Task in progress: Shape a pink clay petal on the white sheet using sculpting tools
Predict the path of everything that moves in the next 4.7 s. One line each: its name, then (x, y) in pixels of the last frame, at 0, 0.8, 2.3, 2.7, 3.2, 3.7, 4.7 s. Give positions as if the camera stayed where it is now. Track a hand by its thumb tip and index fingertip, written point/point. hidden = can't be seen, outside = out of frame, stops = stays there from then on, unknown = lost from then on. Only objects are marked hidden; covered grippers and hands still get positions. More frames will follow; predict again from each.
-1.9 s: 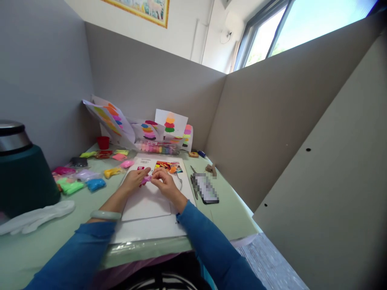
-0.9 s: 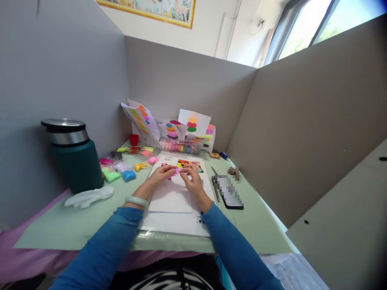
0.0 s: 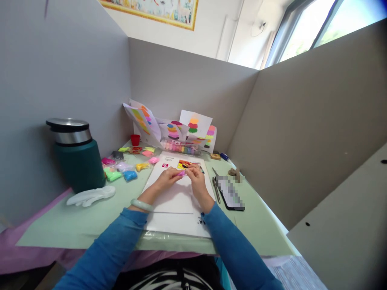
left hand: (183, 177)/(185, 176) (179, 172)/(179, 178) (179, 174)/(177, 174) (178, 173)/(177, 174) stops
right hand: (187, 169)/(187, 175) (189, 177)/(181, 170) (179, 176)/(179, 173) (180, 175)/(181, 175) (179, 176)/(179, 176) (181, 174)/(181, 175) (183, 171)/(183, 171)

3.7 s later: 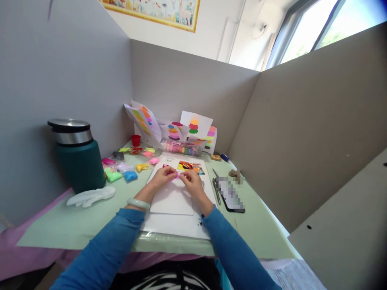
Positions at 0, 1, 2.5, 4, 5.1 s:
right hand: (181, 175)/(181, 176) (183, 172)/(183, 172) (187, 171)/(185, 170) (189, 170)/(188, 171) (191, 172)/(192, 169)

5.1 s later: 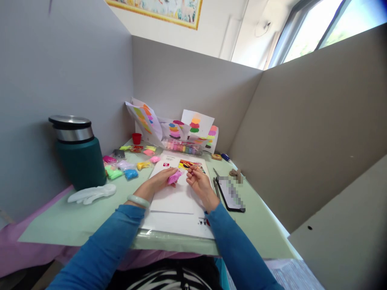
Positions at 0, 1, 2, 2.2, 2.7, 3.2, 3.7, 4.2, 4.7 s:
small bag of pink-purple clay: (174, 178) (176, 176) (182, 173) (180, 175) (180, 180) (178, 182) (176, 183) (172, 172) (147, 159)
left hand: (179, 169)/(179, 173) (181, 178)/(179, 178) (179, 171)/(177, 173) (178, 171)/(174, 173) (179, 171)/(175, 173) (181, 173)/(178, 175) (180, 173)/(176, 175) (171, 164)/(169, 167) (154, 160)/(152, 154)
right hand: (191, 171)/(193, 168) (184, 173)/(183, 169) (178, 176)/(182, 175) (175, 180)/(180, 182) (185, 172)/(184, 176) (184, 173)/(184, 178) (183, 172)/(183, 177) (184, 172)/(184, 172) (186, 170)/(185, 175)

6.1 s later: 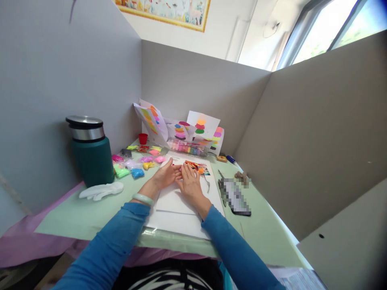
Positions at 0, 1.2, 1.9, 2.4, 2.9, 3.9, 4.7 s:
left hand: (174, 157)/(185, 166) (176, 160)/(185, 166) (179, 166)/(184, 168) (183, 169)/(180, 178) (186, 176)/(181, 180) (185, 173)/(183, 178) (185, 175)/(184, 178)
right hand: (176, 180)/(179, 166) (173, 183)/(177, 168) (174, 182)/(179, 167) (181, 177)/(181, 173) (183, 178)/(182, 175) stops

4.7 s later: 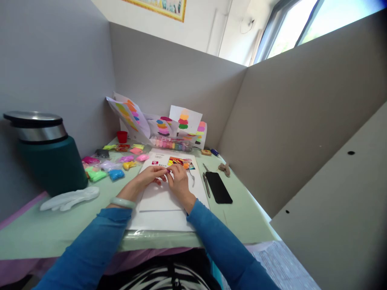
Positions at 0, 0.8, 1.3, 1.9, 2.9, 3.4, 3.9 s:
small piece of pink clay: (167, 171) (167, 172) (166, 171) (166, 170) (156, 170) (155, 170) hidden
metal sculpting tool: (206, 186) (206, 186) (206, 186) (206, 186) (206, 186) (205, 185) (208, 157)
left hand: (168, 172)/(168, 174) (168, 170)/(168, 174) (168, 170)/(167, 174) (167, 170)/(166, 174) (161, 162)/(155, 168) (160, 162)/(155, 169) (151, 169)/(152, 172)
right hand: (168, 172)/(166, 170) (167, 173)/(167, 170) (166, 173)/(167, 171) (168, 172)/(169, 168) (210, 173)/(209, 175) (210, 182)/(207, 181) (211, 155)/(209, 160)

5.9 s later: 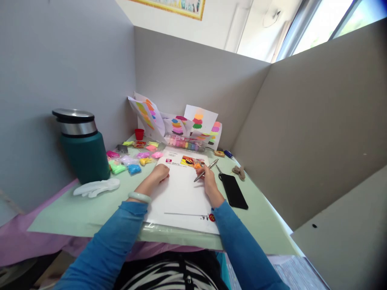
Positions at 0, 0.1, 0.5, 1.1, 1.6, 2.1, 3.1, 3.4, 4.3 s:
metal sculpting tool: (206, 171) (206, 171) (207, 170) (202, 169) (197, 169) (198, 167) (204, 167) stops
left hand: (169, 171)/(168, 176) (171, 171)/(170, 176) (175, 172)/(172, 176) (187, 174)/(186, 177) (183, 174)/(182, 175) (185, 173)/(184, 175) (177, 176)/(174, 177) stops
right hand: (204, 165)/(200, 173) (204, 165)/(199, 172) (207, 163)/(201, 171) (196, 166)/(191, 171) (213, 160)/(197, 166) (208, 164)/(195, 166) (196, 167)/(194, 170) stops

